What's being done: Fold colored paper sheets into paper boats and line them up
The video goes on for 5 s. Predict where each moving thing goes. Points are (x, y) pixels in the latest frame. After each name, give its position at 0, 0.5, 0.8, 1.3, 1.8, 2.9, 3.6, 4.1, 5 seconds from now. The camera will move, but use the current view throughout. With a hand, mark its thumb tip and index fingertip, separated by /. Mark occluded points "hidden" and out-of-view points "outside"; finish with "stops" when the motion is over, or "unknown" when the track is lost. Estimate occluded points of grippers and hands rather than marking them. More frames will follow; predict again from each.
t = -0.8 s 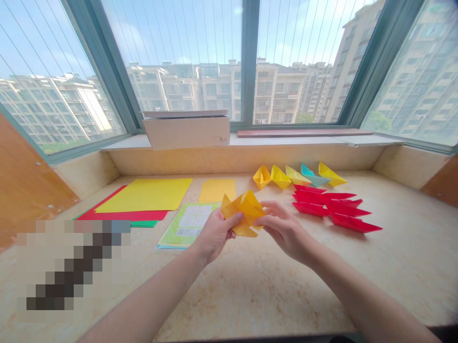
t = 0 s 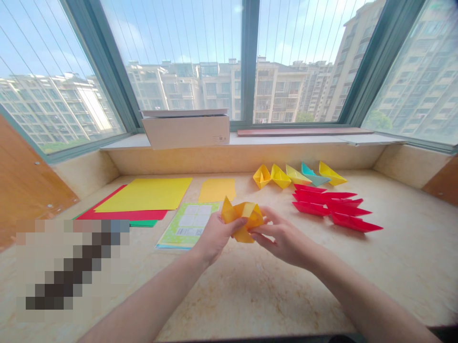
yellow folded paper boat: (243, 218) (244, 214) (245, 212) (246, 215) (245, 215) (258, 245) (250, 228) (250, 237) (251, 243)
left hand: (250, 218)/(250, 211) (246, 214)/(246, 219) (249, 216)/(251, 217) (247, 214)/(248, 222) (248, 217)/(248, 223) (262, 245)/(264, 246) (253, 224)/(254, 231) (253, 226)/(251, 237) (251, 226)/(248, 229)
right hand: (256, 236)/(247, 238) (256, 235)/(242, 221) (259, 232)/(244, 218) (258, 232)/(242, 222) (257, 239)/(247, 232) (259, 231)/(259, 236) (260, 215)/(248, 210) (255, 222)/(245, 212) (254, 230)/(242, 213)

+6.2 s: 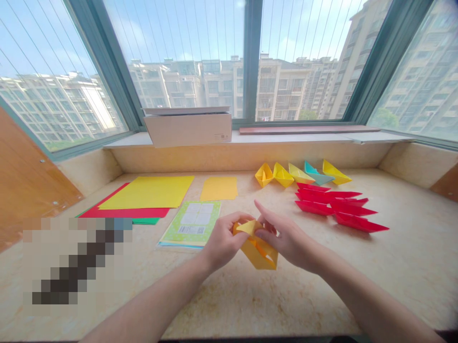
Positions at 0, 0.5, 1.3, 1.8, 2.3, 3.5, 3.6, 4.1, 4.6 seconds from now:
yellow folded paper boat: (258, 245) (258, 240) (258, 249) (250, 236) (254, 229) (254, 223) stops
left hand: (247, 232)/(256, 224) (254, 222)/(252, 218) (255, 225)/(248, 231) (242, 211)/(240, 220) (243, 210)/(242, 223) (249, 213)/(247, 224) (248, 212)/(247, 223) (253, 220)/(251, 227) (258, 223)/(258, 225)
right hand: (258, 230)/(251, 203) (260, 226)/(257, 197) (256, 225)/(254, 230) (252, 235)/(250, 242) (258, 228)/(261, 231) (265, 211)/(263, 202) (266, 208)/(262, 201) (263, 216)/(261, 202) (263, 212)/(261, 217)

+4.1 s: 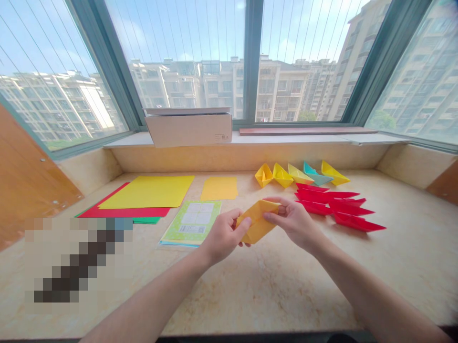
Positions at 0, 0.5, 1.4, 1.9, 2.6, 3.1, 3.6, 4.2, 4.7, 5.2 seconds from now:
yellow folded paper boat: (258, 220) (256, 220) (252, 222) (252, 222) (254, 220) (239, 210) (246, 212) (256, 204) (252, 211) (252, 211)
left hand: (253, 219)/(251, 226) (258, 222)/(259, 225) (249, 209)/(251, 208) (244, 211)/(239, 196) (262, 229)/(265, 211) (238, 208)/(250, 200) (239, 209)/(256, 202) (241, 203)/(236, 198) (242, 206)/(240, 197) (242, 208)/(239, 194)
right hand: (263, 215)/(261, 202) (263, 211)/(261, 216) (258, 217)/(254, 220) (259, 220)/(247, 220) (260, 222)/(252, 215) (248, 239)/(236, 221) (255, 219)/(257, 207) (265, 211)/(265, 213) (272, 218)/(262, 213) (268, 218)/(262, 213)

